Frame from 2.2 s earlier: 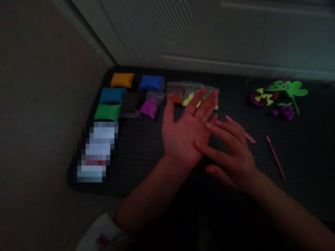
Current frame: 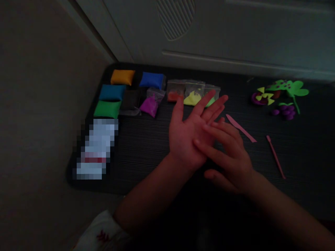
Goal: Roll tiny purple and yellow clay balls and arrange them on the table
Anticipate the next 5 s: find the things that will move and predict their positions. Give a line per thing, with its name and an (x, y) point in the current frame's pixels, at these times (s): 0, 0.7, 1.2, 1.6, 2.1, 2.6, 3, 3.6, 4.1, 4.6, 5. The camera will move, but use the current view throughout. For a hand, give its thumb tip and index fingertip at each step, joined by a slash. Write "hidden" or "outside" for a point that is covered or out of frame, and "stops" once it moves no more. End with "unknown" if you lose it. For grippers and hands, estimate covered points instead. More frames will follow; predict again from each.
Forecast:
tiny purple clay ball: hidden (196, 141) (198, 150) (196, 152) (194, 148) (194, 149) (192, 154) (200, 155) (216, 149) (218, 134) (208, 132)
left hand: (179, 96)/(211, 87) (176, 96)/(212, 85) (173, 95)/(208, 84) (174, 96)/(211, 86) (178, 97)/(214, 91) (175, 101)/(206, 95) (173, 102)/(203, 94) (181, 101)/(211, 99) (172, 99)/(201, 93) (148, 98)/(171, 87) (146, 97)/(170, 87)
right hand: (206, 175)/(197, 145) (208, 177)/(198, 147) (210, 176)/(199, 153) (208, 177)/(199, 155) (204, 177)/(196, 152) (202, 177)/(194, 153) (204, 181)/(194, 158) (201, 165)/(197, 155) (213, 156)/(215, 147) (219, 142)/(216, 134) (211, 137)/(210, 131)

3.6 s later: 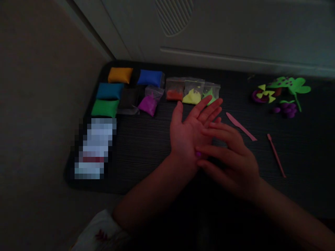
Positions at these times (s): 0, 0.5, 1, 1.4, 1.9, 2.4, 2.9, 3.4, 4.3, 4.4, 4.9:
tiny purple clay ball: (199, 155) (215, 148) (218, 133) (208, 131) (207, 133) stops
left hand: (180, 99)/(211, 97) (170, 97)/(201, 91) (146, 96)/(170, 85) (144, 95)/(168, 85) (145, 95)/(174, 88) (145, 95)/(172, 88) (173, 89)/(180, 89) (152, 106)/(151, 103) (184, 112)/(182, 112) (187, 111)/(186, 111) (196, 97)/(186, 93)
right hand: (200, 165)/(197, 154) (213, 155)/(215, 146) (219, 141)/(216, 133) (211, 135)/(210, 130) (208, 137)/(210, 133) (208, 139)/(210, 131) (210, 138)/(208, 133) (214, 132)/(211, 130) (228, 122)/(219, 119) (226, 123)/(219, 120) (225, 124)/(217, 122)

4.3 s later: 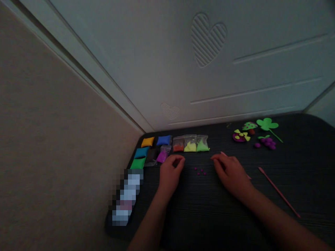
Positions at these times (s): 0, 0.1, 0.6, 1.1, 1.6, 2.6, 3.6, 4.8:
clear bag of pale yellow clay: (190, 144) (190, 144) (191, 144) (191, 143) (205, 160) (207, 155) (197, 160) (206, 161)
left hand: (184, 159)/(184, 159) (187, 158)/(187, 158) (192, 147)/(187, 144) (192, 147)/(187, 146) (200, 163)/(201, 160) (212, 176)/(209, 170) (203, 173)/(201, 180) (203, 166)/(204, 161)
right hand: (216, 162)/(211, 160) (215, 162)/(211, 161) (214, 164)/(209, 163) (213, 164)/(209, 162) (218, 160)/(217, 146) (213, 172)/(211, 173) (210, 172)/(209, 173) (213, 168)/(207, 158)

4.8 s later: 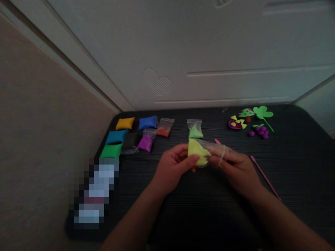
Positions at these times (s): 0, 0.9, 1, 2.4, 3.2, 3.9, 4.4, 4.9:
clear bag of pale yellow clay: (204, 153) (198, 157) (185, 146) (194, 149) (197, 156) (197, 155) (174, 137) (176, 134)
tiny yellow clay piece: hidden hidden (224, 146) hidden (223, 160) (221, 159) (228, 145) hidden
left hand: (199, 158)/(201, 151) (199, 155)/(197, 156) (186, 144)/(185, 146) (193, 150)/(192, 150) (199, 154)/(199, 154) (198, 157)/(196, 159) (174, 138)/(172, 135) (177, 138)/(165, 126)
right hand: (211, 160)/(205, 148) (210, 161)/(205, 159) (224, 150)/(222, 148) (218, 148)/(213, 147) (210, 160)/(201, 152) (207, 158)/(203, 160) (226, 144)/(225, 143) (223, 139)/(218, 141)

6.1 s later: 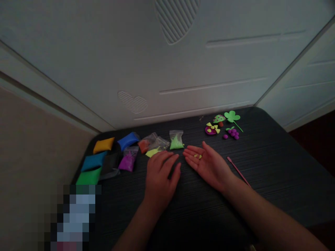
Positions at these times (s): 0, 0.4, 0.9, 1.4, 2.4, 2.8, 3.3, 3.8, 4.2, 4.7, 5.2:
tiny yellow clay piece: (198, 156) (191, 163) (190, 163) (169, 158) hidden hidden hidden (184, 176) (186, 168) (189, 170) (192, 171)
left hand: (177, 167)/(179, 156) (189, 168)/(188, 162) (189, 170)/(191, 164) (172, 161)/(167, 153) (170, 161)/(172, 155) (172, 162)/(172, 150) (178, 169)/(174, 176) (171, 160)/(181, 169) (179, 167)/(184, 169) (167, 160)/(174, 163) (163, 159)/(171, 161)
right hand: (203, 142)/(191, 147) (200, 148)/(182, 152) (201, 148)/(181, 152) (206, 143)/(190, 142) (191, 159)/(186, 154) (188, 165)/(183, 157) (180, 183)/(175, 170) (184, 182)/(184, 182) (186, 173)/(182, 167) (187, 172)/(184, 170) (186, 176)/(190, 173)

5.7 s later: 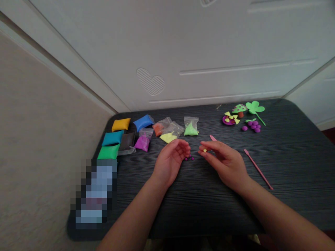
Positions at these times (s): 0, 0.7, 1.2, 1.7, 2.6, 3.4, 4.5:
tiny yellow clay piece: (205, 150) (206, 151) (206, 152) (211, 158) (204, 160) (199, 161) hidden
left hand: (178, 141)/(186, 144) (176, 140)/(185, 143) (175, 140)/(184, 144) (176, 140)/(186, 144) (176, 140)/(185, 144) (175, 140)/(184, 144) (156, 138)/(176, 132)
right hand: (205, 155)/(200, 144) (204, 157)/(199, 153) (204, 158)/(202, 153) (206, 161)/(214, 164) (203, 164)/(204, 161) (198, 166)/(198, 163) (188, 194)/(175, 177)

